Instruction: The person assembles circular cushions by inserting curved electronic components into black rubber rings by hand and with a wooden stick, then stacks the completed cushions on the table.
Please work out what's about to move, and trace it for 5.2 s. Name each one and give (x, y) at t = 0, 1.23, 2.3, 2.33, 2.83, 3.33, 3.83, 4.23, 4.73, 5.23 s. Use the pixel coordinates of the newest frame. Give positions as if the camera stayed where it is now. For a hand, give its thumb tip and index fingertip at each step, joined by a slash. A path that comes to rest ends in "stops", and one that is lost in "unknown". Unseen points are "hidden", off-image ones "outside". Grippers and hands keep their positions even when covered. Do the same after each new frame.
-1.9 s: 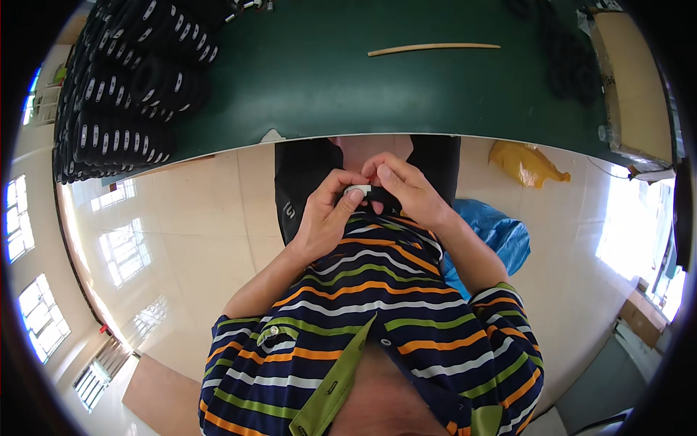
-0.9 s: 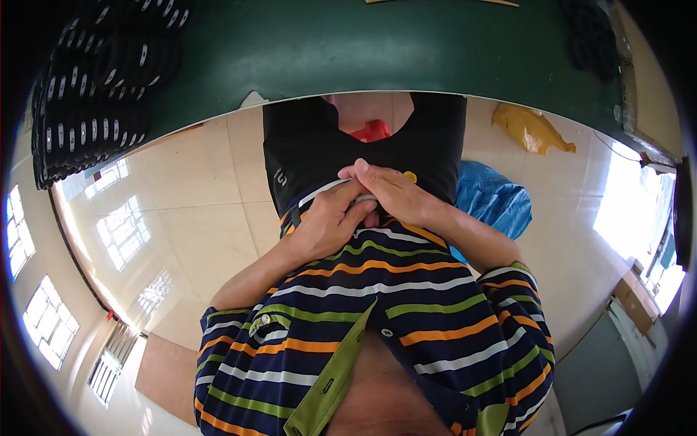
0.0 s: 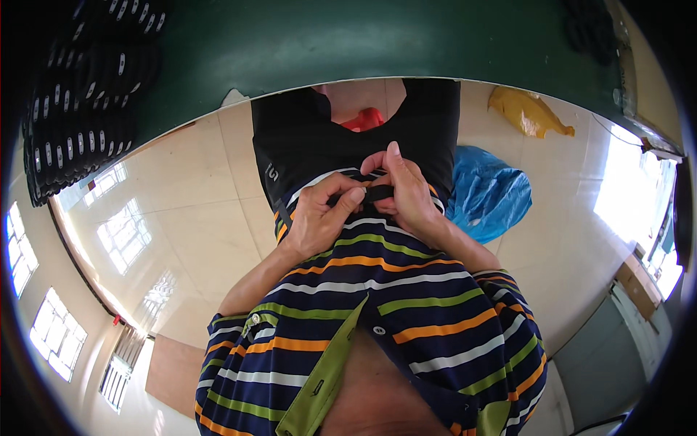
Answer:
black rubber ring: (377, 194) (380, 197) (380, 197) (380, 197) (380, 198) (379, 199) (374, 199) (373, 199) (376, 190) (365, 152)
white curved electronic component: (363, 193) (369, 196) (370, 202) (370, 202) (369, 201) hidden hidden hidden (364, 192) (351, 160)
left hand: (359, 191)/(360, 193) (362, 190)/(364, 192) (366, 201)/(368, 199) (366, 202)/(368, 200) (365, 202)/(365, 197) (366, 199)/(364, 195) (367, 195)/(361, 193) (370, 194)/(363, 194) (362, 185)/(364, 184) (349, 160)/(352, 159)
right hand: (394, 141)/(364, 172) (379, 162)/(370, 172) (379, 162)/(372, 170) (379, 163)/(372, 171) (380, 165)/(372, 170) (383, 166)/(376, 169) (377, 166)/(371, 167) (370, 165)/(365, 161) (374, 158)/(361, 165) (389, 125)/(389, 122)

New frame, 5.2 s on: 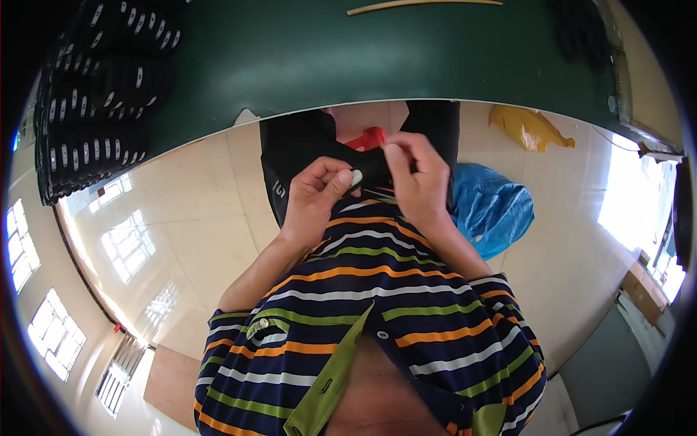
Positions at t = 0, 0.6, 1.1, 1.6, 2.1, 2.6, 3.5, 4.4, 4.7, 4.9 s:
black rubber ring: (368, 170) (363, 150) (361, 146) (359, 146) (354, 147) (358, 141) (355, 147) (351, 117) (341, 80) (347, 71)
white curved electronic component: (355, 178) (354, 162) (363, 161) (356, 160) (362, 163) (364, 157) (356, 166) (366, 127) (359, 78) (363, 72)
left hand: (353, 177)/(356, 176) (343, 161)/(346, 156) (358, 174)/(354, 157) (351, 174)/(348, 157) (353, 174)/(349, 158) (358, 163)/(354, 154) (348, 168)/(344, 163) (326, 130)/(320, 105) (332, 93)/(333, 63) (343, 91)/(338, 66)
right hand: (391, 144)/(391, 141) (359, 169)/(359, 170) (373, 161)/(371, 163) (367, 158)/(363, 162) (368, 163)/(366, 166) (368, 159)/(369, 157) (359, 164)/(361, 165) (365, 139)/(366, 115) (369, 65)/(361, 52) (351, 27)/(342, 44)

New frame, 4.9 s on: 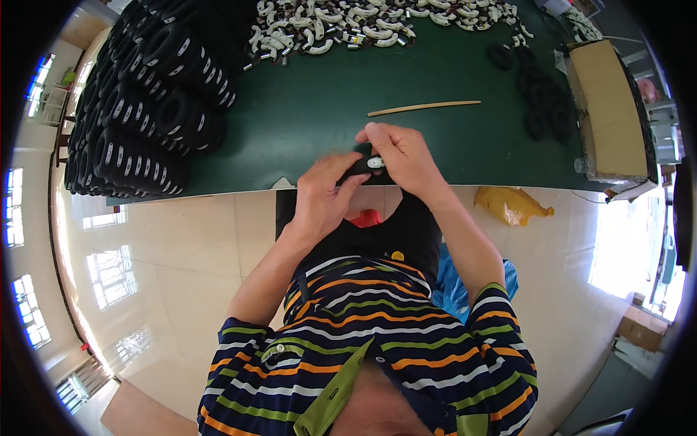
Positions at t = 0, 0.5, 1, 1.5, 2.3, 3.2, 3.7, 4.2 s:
black rubber ring: (365, 160) (374, 156) (378, 165) (371, 161) (376, 173) (354, 174) (339, 147) (164, 112)
white curved electronic component: (376, 162) (387, 167) (384, 169) (382, 172) (377, 168) (361, 170) (349, 144) (172, 113)
left hand: (360, 175)/(359, 156) (363, 144)/(363, 107) (365, 162)/(376, 116) (356, 144)/(358, 112) (373, 178)/(373, 161) (354, 183)/(353, 160) (317, 157)/(308, 135) (294, 148)/(291, 139)
right hand: (372, 127)/(362, 138) (378, 131)/(366, 127) (377, 145)/(370, 140) (378, 133)/(367, 138) (382, 178)/(382, 158) (374, 179)/(366, 160) (356, 157)/(353, 137) (193, 110)/(171, 98)

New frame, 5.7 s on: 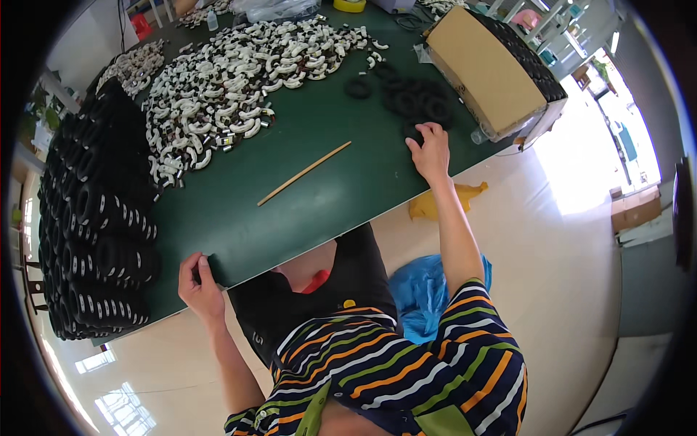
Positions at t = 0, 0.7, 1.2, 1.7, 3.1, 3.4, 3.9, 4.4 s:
black rubber ring: (415, 135) (289, 216) (268, 235) (279, 235) (252, 237) stops
white curved electronic component: hidden hidden hidden hidden (275, 99) (278, 134) (325, 150) (370, 160)
left hand: (200, 259)/(201, 255) (286, 239)/(284, 225) (271, 252)/(261, 237) (267, 250)/(258, 227) (253, 243)/(242, 232) stops
right hand: (413, 136)/(420, 128) (313, 208)/(294, 214) (282, 229)/(268, 212) (279, 226)/(262, 214) (284, 98)/(283, 88) (290, 134)/(284, 119) (336, 151)/(335, 137) (382, 157)/(378, 156)

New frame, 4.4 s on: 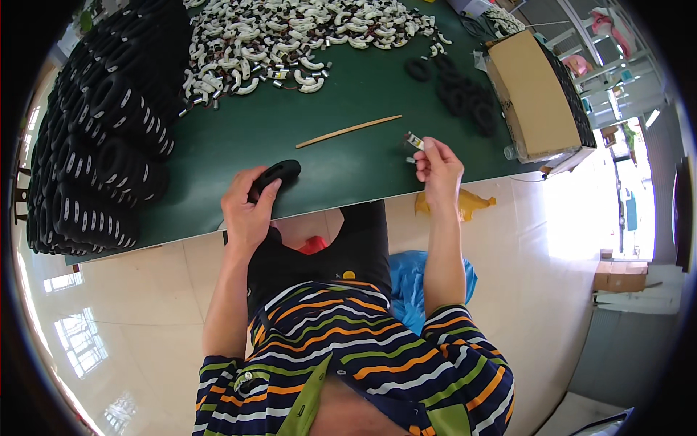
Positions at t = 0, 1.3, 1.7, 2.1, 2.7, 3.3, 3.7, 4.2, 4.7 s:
black rubber ring: (277, 178) (307, 179) (313, 178) (310, 177) (316, 180) (308, 182) (301, 187) (299, 226) (299, 286)
white curved electronic component: (415, 141) (331, 168) (327, 171) (327, 169) (334, 170) (342, 170) (334, 186) (324, 217) (302, 268)
thin wooden stick: (348, 130) (348, 130) (348, 130) (348, 130) (348, 130) (347, 125) (358, 163) (365, 211) (355, 269)
left hand: (276, 184)/(267, 169) (314, 183)/(307, 167) (322, 183)/(316, 168) (321, 184)/(314, 170) (323, 183)/(318, 171) (311, 189)/(303, 180) (312, 192)/(305, 183) (303, 233)/(305, 220) (310, 291)/(309, 282)
right hand: (428, 142)/(423, 139) (337, 172)/(335, 161) (335, 174)/(332, 166) (336, 171)/(331, 163) (332, 175)/(318, 164) (337, 129)/(333, 122) (356, 160)/(353, 153) (349, 215)/(342, 207) (341, 276)/(332, 268)

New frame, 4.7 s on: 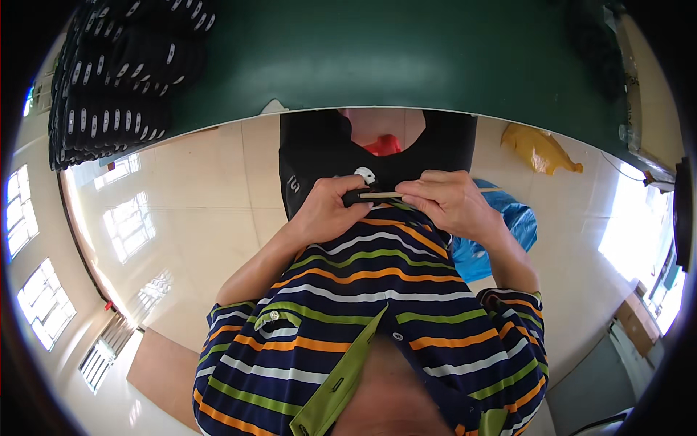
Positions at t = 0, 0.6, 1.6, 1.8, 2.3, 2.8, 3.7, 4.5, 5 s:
black rubber ring: (355, 196) (355, 211) (356, 220) (356, 220) (362, 222) (364, 223) (300, 53) (345, 63) (359, 61)
white curved electronic component: (365, 174) (364, 189) (369, 199) (367, 201) (370, 205) (372, 207) (304, 18) (351, 63) (401, 74)
thin wooden stick: (429, 193) (427, 210) (416, 228) (416, 226) (420, 224) (422, 223) (498, 61) (504, 32) (504, 32)
left hand: (368, 205)/(368, 193) (360, 219)/(361, 207) (358, 232)/(354, 221) (358, 231)/(354, 222) (361, 233)/(355, 224) (360, 235)/(356, 224) (313, 68)/(309, 52) (337, 58)/(323, 30) (352, 49)/(340, 34)
right hand: (409, 198)/(401, 185) (401, 217)/(397, 206) (384, 231)/(388, 227) (385, 231)/(390, 228) (385, 233)/(390, 229) (385, 232)/(387, 229) (466, 51)/(464, 45) (339, 23)/(338, 11) (395, 46)/(393, 39)

